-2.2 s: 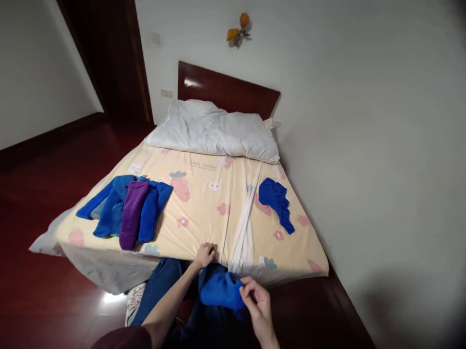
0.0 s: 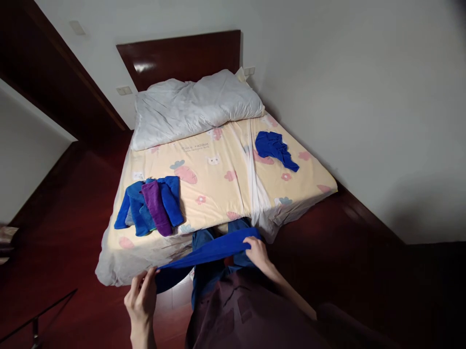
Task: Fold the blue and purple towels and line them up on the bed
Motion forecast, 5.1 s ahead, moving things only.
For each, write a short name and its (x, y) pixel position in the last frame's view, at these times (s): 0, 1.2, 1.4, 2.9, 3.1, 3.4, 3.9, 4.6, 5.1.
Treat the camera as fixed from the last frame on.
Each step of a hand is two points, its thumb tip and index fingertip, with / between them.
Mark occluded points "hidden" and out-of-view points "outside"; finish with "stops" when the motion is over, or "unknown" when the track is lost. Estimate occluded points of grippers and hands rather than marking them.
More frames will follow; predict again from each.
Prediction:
blue towel: (208, 254) (223, 247) (221, 252) (232, 250) (241, 234) (227, 163) (223, 168) (236, 190) (236, 192)
left hand: (155, 270)/(156, 267) (132, 286)/(138, 271) (127, 289)/(129, 282) (138, 249)/(141, 248) (160, 212)/(154, 213) (146, 153)/(146, 157) (169, 193)/(173, 193) (189, 222)/(194, 222) (190, 226)/(195, 224)
right hand: (251, 250)/(242, 246) (298, 235)/(291, 233) (297, 234)/(291, 235) (339, 210)/(331, 209) (317, 183)/(315, 186) (309, 132)/(306, 132) (286, 164)/(282, 162) (293, 195)/(290, 195) (296, 198)/(290, 197)

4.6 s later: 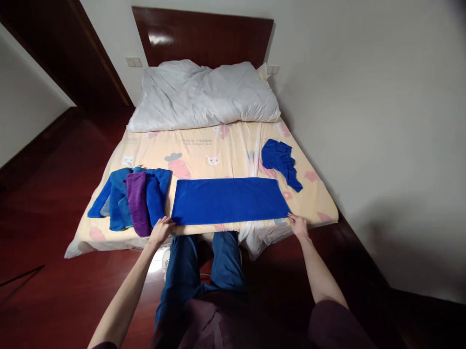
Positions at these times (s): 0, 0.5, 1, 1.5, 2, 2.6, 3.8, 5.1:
left hand: (171, 226)/(176, 226) (171, 230)/(176, 228) (217, 190)/(218, 179) (223, 210)/(222, 199) (213, 208)/(210, 198) (194, 209)/(187, 199) (223, 221)/(222, 210) (214, 186)/(210, 178)
right hand: (289, 218)/(285, 217) (292, 222)/(285, 219) (257, 187)/(257, 181) (223, 204)/(222, 195) (232, 203)/(233, 194) (265, 202)/(269, 194) (234, 215)/(233, 205) (235, 187)/(237, 179)

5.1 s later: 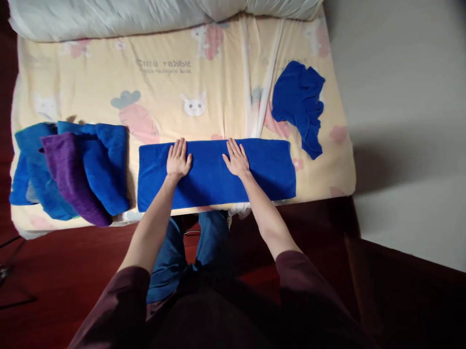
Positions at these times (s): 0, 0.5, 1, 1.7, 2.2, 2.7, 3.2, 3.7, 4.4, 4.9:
left hand: (192, 155)/(186, 141) (164, 154)/(153, 140) (164, 154)/(154, 139) (158, 234)/(154, 222) (160, 237)/(155, 225) (160, 239)/(157, 227) (174, 201)/(180, 199) (214, 142)/(218, 139) (218, 136)/(219, 133) (216, 135)/(218, 133)
right hand: (225, 155)/(227, 140) (265, 150)/(271, 138) (281, 147)/(288, 135) (290, 208)/(296, 198) (224, 220)/(223, 209) unknown

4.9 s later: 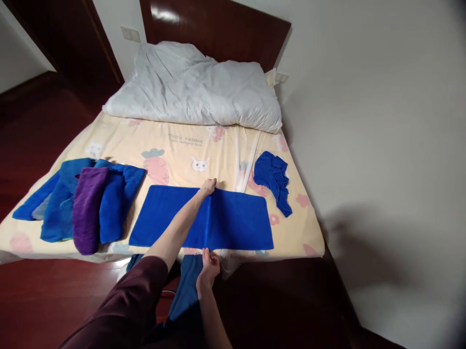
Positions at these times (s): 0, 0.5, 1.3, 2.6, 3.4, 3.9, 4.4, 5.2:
blue towel: (208, 219) (209, 220) (214, 228) (148, 324) (184, 209) (184, 215) (182, 222) (182, 217)
left hand: (214, 186)/(216, 184) (215, 178)/(217, 177) (139, 137)/(148, 122) (88, 240)/(106, 215) (143, 230)/(147, 227) (150, 240)/(149, 233) (146, 252)/(141, 251) (164, 192)/(163, 195)
right hand: (209, 247)/(210, 258) (216, 255)/(217, 262) (332, 206)/(324, 188) (247, 247)/(252, 228) (215, 232)/(216, 231) (208, 240)/(214, 239) (210, 250)/(213, 247) (208, 197)/(212, 203)

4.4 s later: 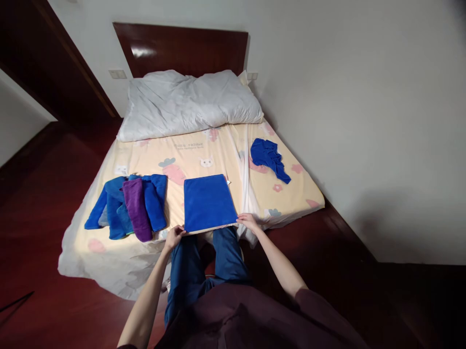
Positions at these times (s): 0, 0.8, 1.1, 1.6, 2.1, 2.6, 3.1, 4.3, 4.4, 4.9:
left hand: (188, 230)/(184, 231) (187, 188)/(186, 192) (186, 181)/(185, 183) (185, 180)/(184, 181) (184, 178)/(184, 180) (199, 185)/(196, 178) (203, 193)/(200, 185) (202, 217)/(200, 206) (198, 221)/(195, 210) (187, 234)/(190, 226)
right hand: (235, 220)/(237, 218) (221, 183)/(226, 187) (221, 176)/(222, 179) (222, 173)/(223, 177) (224, 174)/(224, 177) (208, 186)/(208, 178) (212, 189)/(212, 180) (218, 214)/(219, 202) (222, 214)/(223, 203) (238, 225)/(234, 216)

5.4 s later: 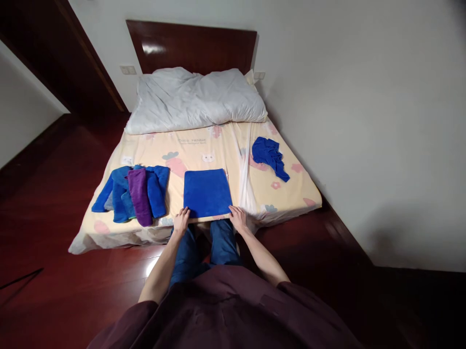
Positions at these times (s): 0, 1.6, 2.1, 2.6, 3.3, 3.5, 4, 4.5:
blue towel: (207, 193) (208, 196) (208, 195) (206, 195) (207, 195) (207, 194) (207, 195) (208, 203)
left hand: (186, 217)/(192, 210) (186, 211)/(186, 214) (186, 211)/(186, 214) (185, 210)/(185, 212) (193, 219)/(194, 208) (190, 216)/(193, 206) (187, 217)/(192, 209) (181, 225)/(188, 215)
right hand: (232, 213)/(227, 206) (231, 205)/(231, 209) (230, 204)/(231, 208) (229, 202)/(229, 207) (223, 217)/(221, 206) (225, 213)/(222, 204) (229, 211)/(224, 205) (235, 217)/(228, 210)

